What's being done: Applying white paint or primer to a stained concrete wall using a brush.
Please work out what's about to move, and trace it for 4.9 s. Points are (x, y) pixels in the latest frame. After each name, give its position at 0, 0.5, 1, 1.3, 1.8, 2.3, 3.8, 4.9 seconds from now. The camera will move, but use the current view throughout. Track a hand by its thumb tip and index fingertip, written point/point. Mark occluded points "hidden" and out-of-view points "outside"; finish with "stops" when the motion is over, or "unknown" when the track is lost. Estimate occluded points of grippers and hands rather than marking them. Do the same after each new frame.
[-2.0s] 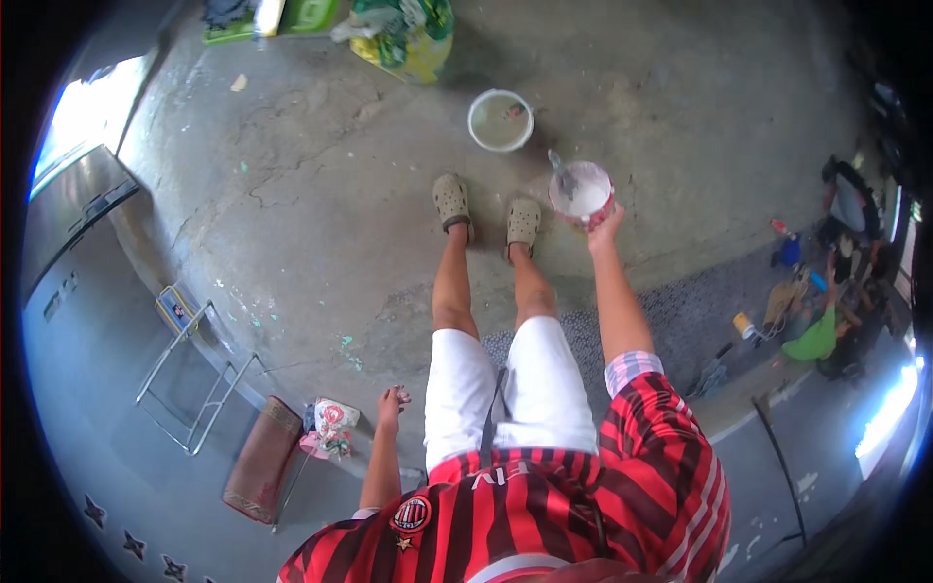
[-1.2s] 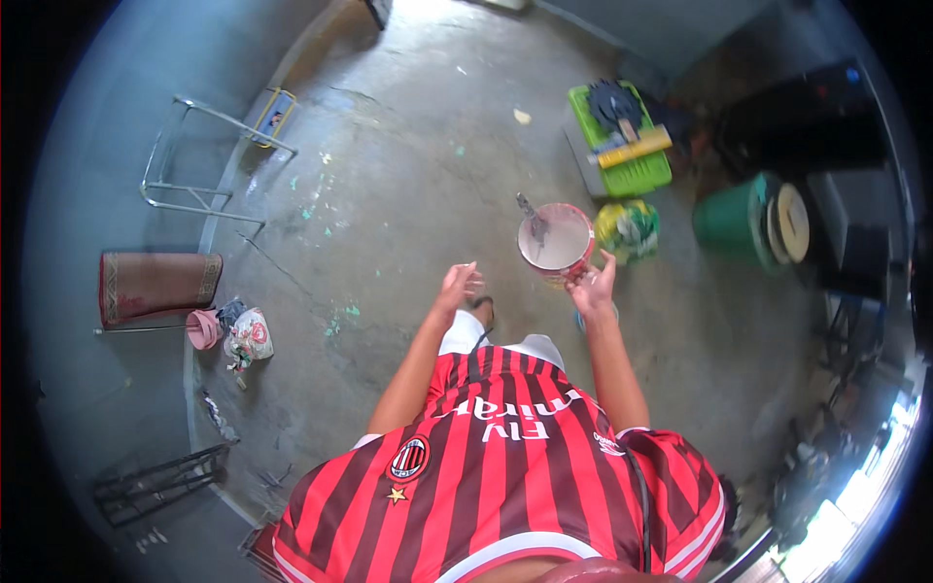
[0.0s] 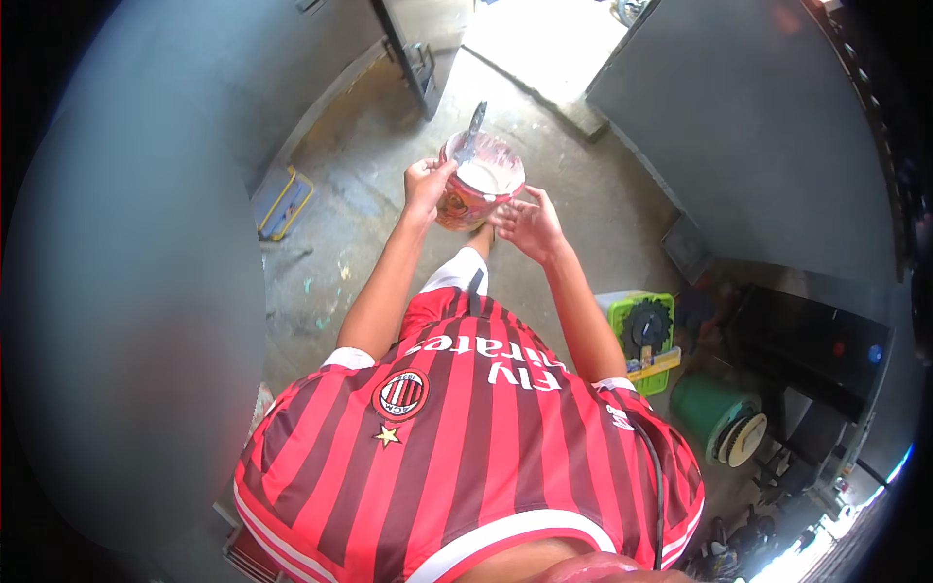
small red paint tub: (478, 179) (482, 25) outside outside outside outside (702, 2) (716, 69)
paint-covered paintbrush: (471, 133) (512, 18) outside outside outside outside (714, 7) (717, 68)
left hand: (454, 164)/(449, 166) (467, 20)/(459, 20) outside outside outside outside outside (713, 61)/(713, 59)
right hand: (532, 187)/(504, 200) (627, 78)/(622, 80) outside outside outside outside (716, 9)/(717, 14) (716, 70)/(718, 73)

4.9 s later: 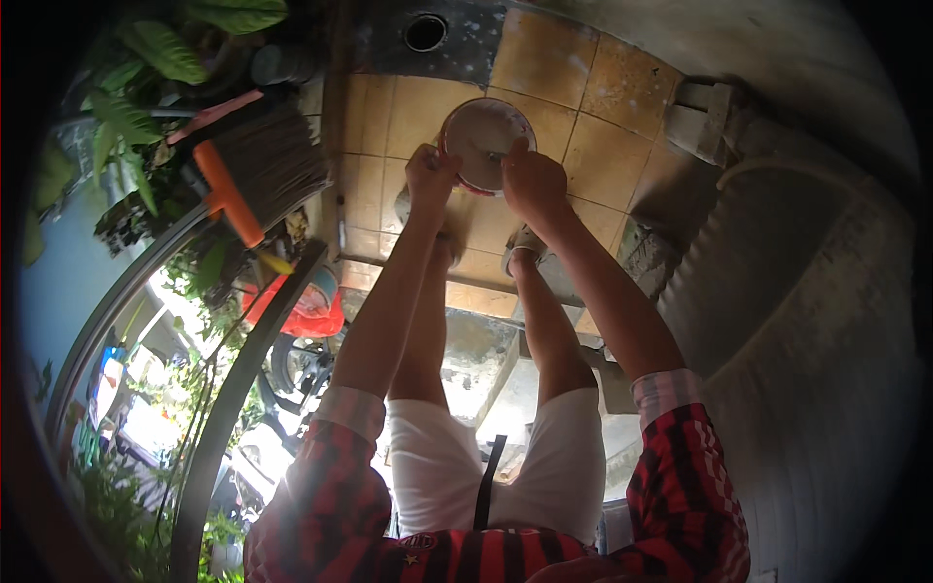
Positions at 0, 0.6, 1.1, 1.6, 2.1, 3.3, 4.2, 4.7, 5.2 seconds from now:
small red paint tub: (485, 144) (482, 137) (476, 146) (488, 135) (496, 119) (504, 115) (505, 113) (501, 116) (510, 103)
paint-covered paintbrush: (496, 156) (497, 133) (500, 131) (511, 132) (538, 125) (562, 137) (554, 147) (556, 141) (572, 133)
left hand: (458, 160)/(447, 161) (454, 149)/(446, 147) (448, 150)/(448, 153) (458, 140)/(466, 154) (467, 129)/(476, 141) (476, 124)/(482, 139) (477, 123)/(485, 139) (474, 124)/(484, 139) (481, 113)/(490, 125)
right hand: (514, 173)/(522, 159) (511, 148)/(521, 143) (511, 131)/(518, 124) (532, 137)/(541, 130) (561, 138)/(569, 130) (605, 148)/(600, 161) (588, 179)/(597, 175) (585, 155)/(599, 162) (596, 151)/(602, 159)

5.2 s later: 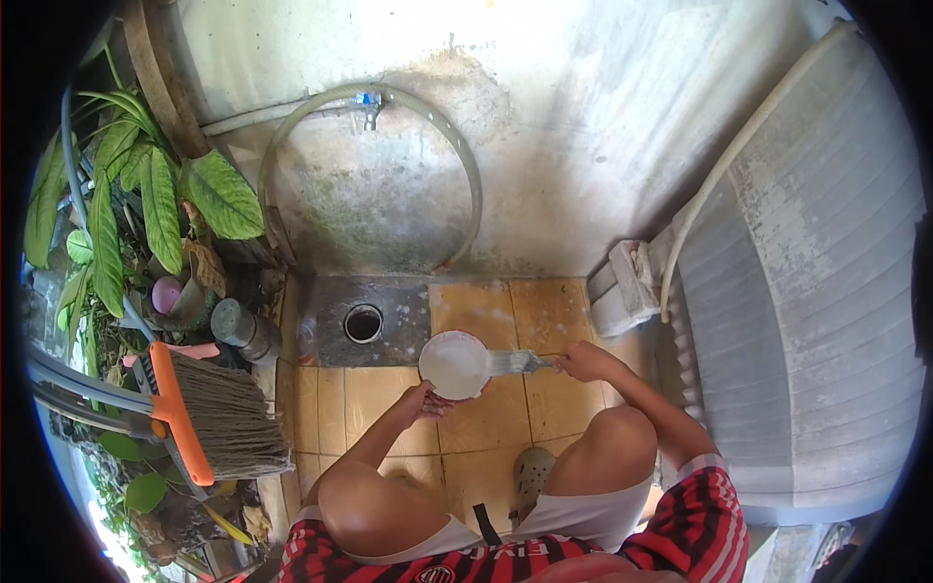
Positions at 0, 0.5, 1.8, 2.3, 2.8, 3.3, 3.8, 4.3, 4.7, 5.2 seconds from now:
small red paint tub: (455, 366) (460, 370) (460, 370) (460, 370) (451, 370) (455, 380) (375, 510) hidden hidden hidden
paint-covered paintbrush: (523, 361) (548, 251) outside outside (561, 234) (619, 276) (620, 338) (667, 410) (721, 419) hidden
left hand: (431, 385)/(443, 397) (384, 356)/(385, 370) (458, 370)/(445, 356) (466, 372)/(452, 349) (434, 363)/(417, 366) (431, 397)/(424, 403) (349, 560)/(352, 573) unknown
right hand: (553, 364)/(561, 372) (599, 272)/(601, 273) (696, 18)/(696, 32) (612, 37)/(619, 41) (600, 267)/(592, 279) (654, 310)/(652, 321) (695, 372)/(702, 395) (742, 412)/(750, 432) (709, 399)/(720, 408) (758, 515)/(768, 520)

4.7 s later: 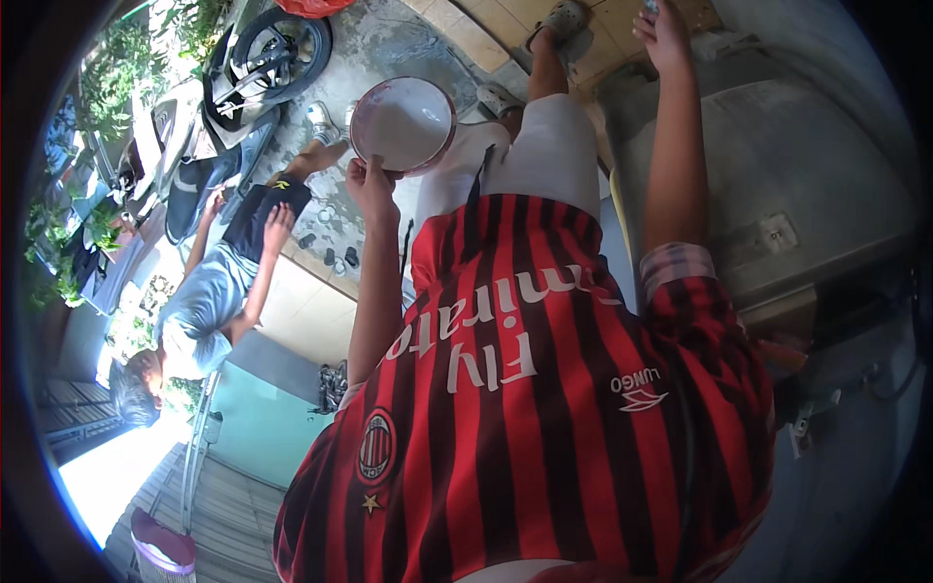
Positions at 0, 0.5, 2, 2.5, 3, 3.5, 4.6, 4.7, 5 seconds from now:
small red paint tub: (402, 127) (385, 195) (436, 313) (485, 349) (495, 337) (493, 323) (518, 331) (517, 330) (508, 331)
paint-covered paintbrush: (649, 7) hidden (393, 298) (452, 354) (494, 330) (489, 333) (510, 328) (508, 323) (486, 335)
left hand: (379, 150)/(372, 163) (368, 207)/(364, 221) (466, 317)/(472, 319) (512, 337)/(519, 337) (512, 318)/(512, 318) (509, 300)/(506, 296) (534, 305)/(536, 298) stops
right hand: outside/(653, 3) (609, 11)/(608, 24) (370, 286)/(371, 275) (426, 346)/(417, 345) (469, 330)/(480, 328) (474, 337)/(481, 336) (489, 333)/(497, 333) (487, 329)/(495, 330) (472, 343)/(483, 341)

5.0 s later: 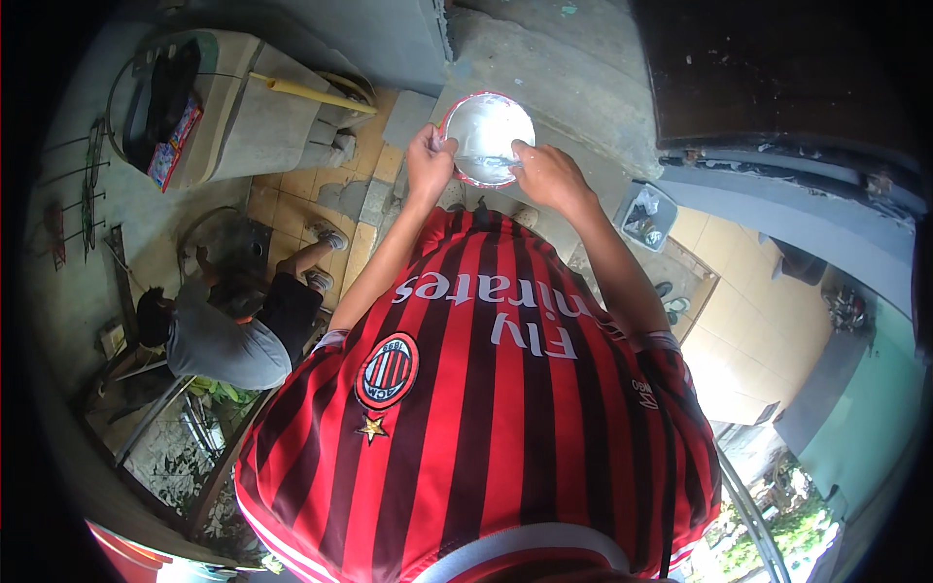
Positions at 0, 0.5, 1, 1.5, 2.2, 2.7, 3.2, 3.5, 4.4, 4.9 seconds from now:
small red paint tub: (487, 140) (501, 145) (499, 134) (510, 139) (509, 140) (507, 139) (501, 131) (506, 126) (524, 127) (519, 125)
paint-covered paintbrush: (500, 162) (510, 135) (504, 160) (508, 139) (534, 133) (513, 163) (544, 158) (556, 153) (540, 131) (542, 144)
left hand: (450, 141)/(443, 149) (467, 132)/(455, 138) (460, 129)/(454, 136) (466, 134)/(460, 138) (470, 131)/(461, 140) (469, 129)/(458, 139) (458, 124)/(446, 132) (464, 122)/(455, 130) (484, 121)/(476, 127) (480, 122)/(473, 128)
right hand: (519, 167)/(519, 151) (530, 148)/(524, 135) (527, 166)/(534, 164) (532, 158)/(531, 144) (551, 153)/(554, 145) (532, 164)/(535, 163) (569, 163)/(566, 174) (585, 160)/(581, 170) (556, 157)/(562, 141) (561, 159)/(568, 147)

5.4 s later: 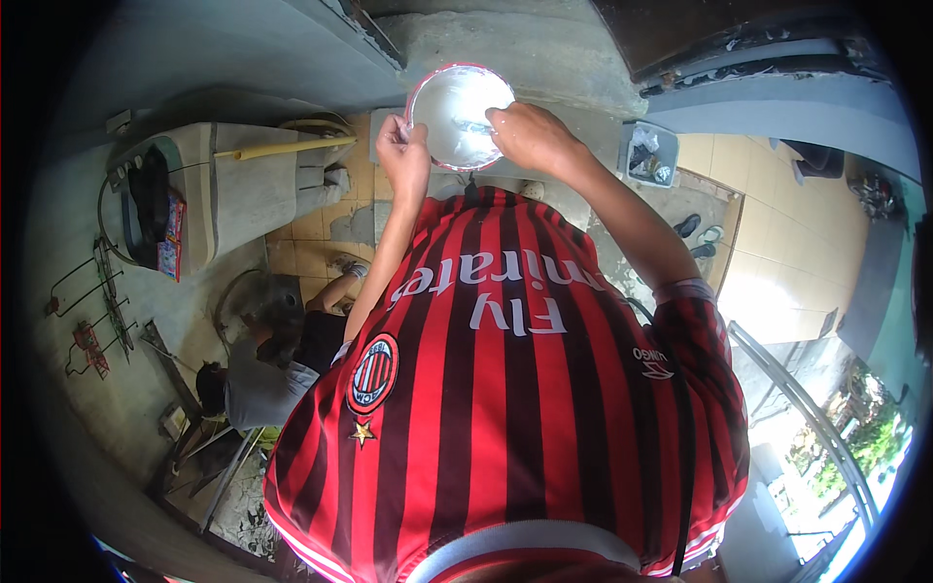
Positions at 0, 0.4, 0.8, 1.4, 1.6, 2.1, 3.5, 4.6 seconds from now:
small red paint tub: (459, 117) (451, 118) (457, 118) (461, 120) (469, 115) (488, 114) (521, 124) (509, 114)
paint-covered paintbrush: (475, 127) (468, 122) (470, 137) (480, 133) (497, 109) (501, 118) (544, 133) (551, 127)
left hand: (420, 127)/(413, 136) (415, 130)/(408, 142) (419, 129)/(413, 139) (422, 127)/(415, 138) (427, 123)/(417, 134) (445, 113)/(432, 122) (481, 107)/(467, 111) (465, 100)/(448, 105)
right hand: (498, 132)/(503, 127) (494, 128)/(502, 123) (492, 134)/(500, 130) (507, 131)/(514, 128) (516, 122)/(521, 120) (523, 136)/(529, 136) (561, 160)/(569, 162) (581, 159)/(592, 145)

